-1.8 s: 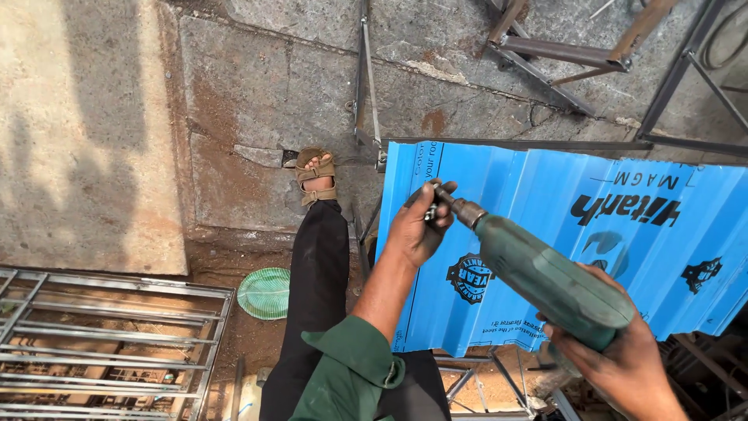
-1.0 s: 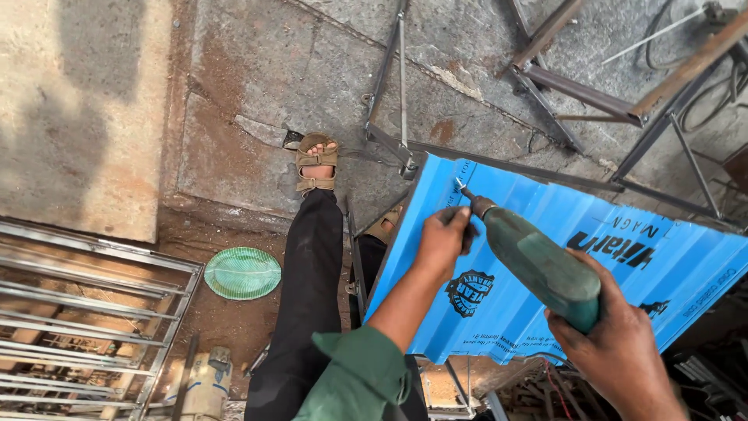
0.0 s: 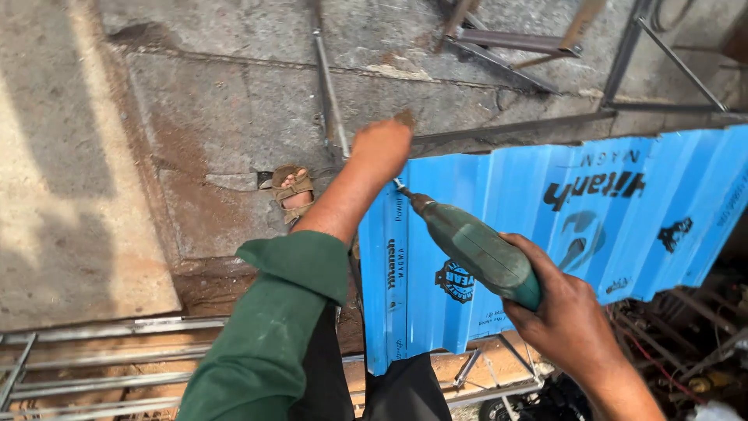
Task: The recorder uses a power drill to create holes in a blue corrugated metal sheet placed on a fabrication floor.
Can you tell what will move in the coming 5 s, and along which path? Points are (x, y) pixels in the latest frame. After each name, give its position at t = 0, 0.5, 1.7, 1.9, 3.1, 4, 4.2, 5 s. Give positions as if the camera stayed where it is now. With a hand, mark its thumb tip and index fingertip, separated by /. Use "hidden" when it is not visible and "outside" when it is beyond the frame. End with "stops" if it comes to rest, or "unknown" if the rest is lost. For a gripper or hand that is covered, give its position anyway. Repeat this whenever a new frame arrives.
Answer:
green power drill: (477, 249) (484, 248) (550, 274) (559, 280) (495, 228) (498, 233) (499, 233) (498, 224)
blue corrugated metal sheet: (543, 240) (540, 237) (544, 233) (544, 233) (538, 236) (539, 229) (539, 229) (579, 218)
silver screw with washer: (399, 184) (410, 183) (428, 202) (427, 213) (414, 174) (415, 172) (414, 172) (442, 155)
left hand: (391, 148)/(395, 144) (391, 163)/(385, 155) (422, 204)/(422, 195) (424, 214)/(426, 207) (395, 165)/(390, 156) (394, 181)/(386, 159) (398, 173)/(400, 166) (407, 169)/(411, 158)
right hand: (501, 303)/(508, 229) (508, 303)/(509, 230) (565, 323)/(578, 263) (576, 329)/(590, 267) (521, 284)/(525, 211) (522, 287)/(529, 217) (523, 286)/(530, 218) (534, 280)/(526, 199)

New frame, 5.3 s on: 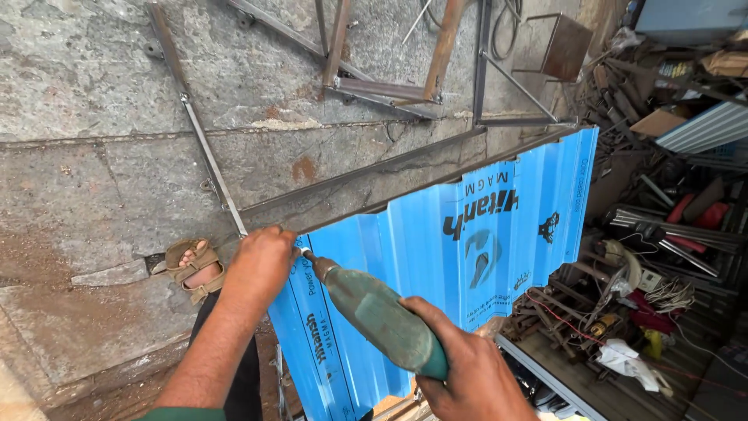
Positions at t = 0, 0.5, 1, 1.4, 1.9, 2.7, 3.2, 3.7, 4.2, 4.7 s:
green power drill: (381, 318) (379, 320) (384, 321) (385, 316) (387, 317) (389, 309) (394, 311) (395, 310) (397, 305) (388, 309)
blue corrugated metal sheet: (444, 263) (430, 256) (437, 251) (429, 263) (431, 265) (432, 275) (433, 274) (430, 284) (423, 292) (419, 305)
silver screw with washer: (305, 251) (297, 249) (299, 251) (297, 250) (298, 251) (305, 255) (308, 258) (304, 260) (298, 259) (290, 266)
left hand: (292, 250)/(286, 244) (266, 232)/(265, 217) (279, 231)/(269, 220) (289, 259)/(280, 246) (286, 252)/(285, 256) (283, 262)/(263, 231) (283, 237)/(279, 231) (283, 243)/(283, 233) (294, 254)/(295, 250) (288, 270)/(269, 237)
right hand: (422, 380)/(406, 293) (422, 382)/(405, 295) (417, 380)/(408, 299) (417, 366)/(416, 291) (419, 370)/(417, 295) (418, 366)/(415, 288) (421, 366)/(419, 291) (423, 360)/(421, 289) (424, 357)/(424, 286) (405, 361)/(406, 290)

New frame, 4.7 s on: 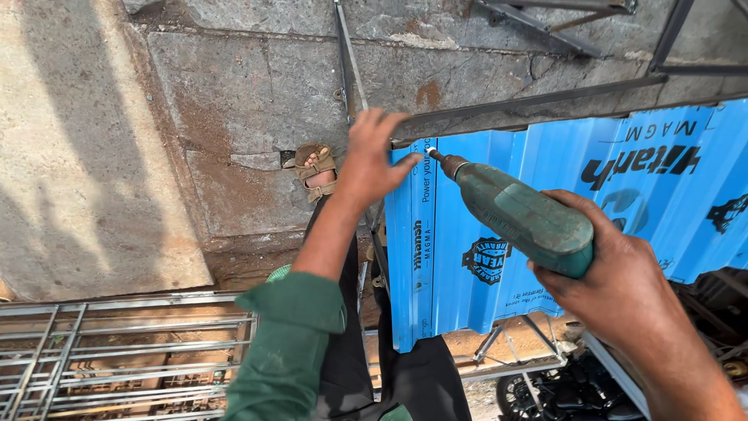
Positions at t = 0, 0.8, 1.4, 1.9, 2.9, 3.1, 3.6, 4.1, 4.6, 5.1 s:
green power drill: (522, 214) (505, 215) (505, 216) (496, 219) (505, 216) (506, 217) (511, 199) (515, 198) (511, 194) (513, 188)
blue corrugated metal sheet: (561, 216) (578, 257) (533, 274) (518, 273) (480, 291) (478, 290) (496, 258) (502, 262) (498, 256) (490, 250)
silver screw with washer: (429, 150) (419, 180) (414, 190) (405, 188) (406, 183) (405, 185) (405, 174) (407, 179) (405, 173) (407, 166)
left hand: (415, 166)/(405, 129) (429, 224)/(380, 228) (433, 225)/(388, 230) (430, 246)/(390, 243) (428, 244)/(383, 239) (428, 248)/(418, 240) (463, 262)/(467, 247) (465, 261)/(473, 246) stops
right hand: (529, 268)/(548, 199) (544, 270)/(535, 195) (548, 261)/(532, 186) (538, 270)/(518, 192) (547, 266)/(528, 188) (541, 266)/(524, 191) (550, 252)/(539, 174) (558, 250)/(536, 170) (561, 241)/(528, 163) (567, 237)/(530, 159)

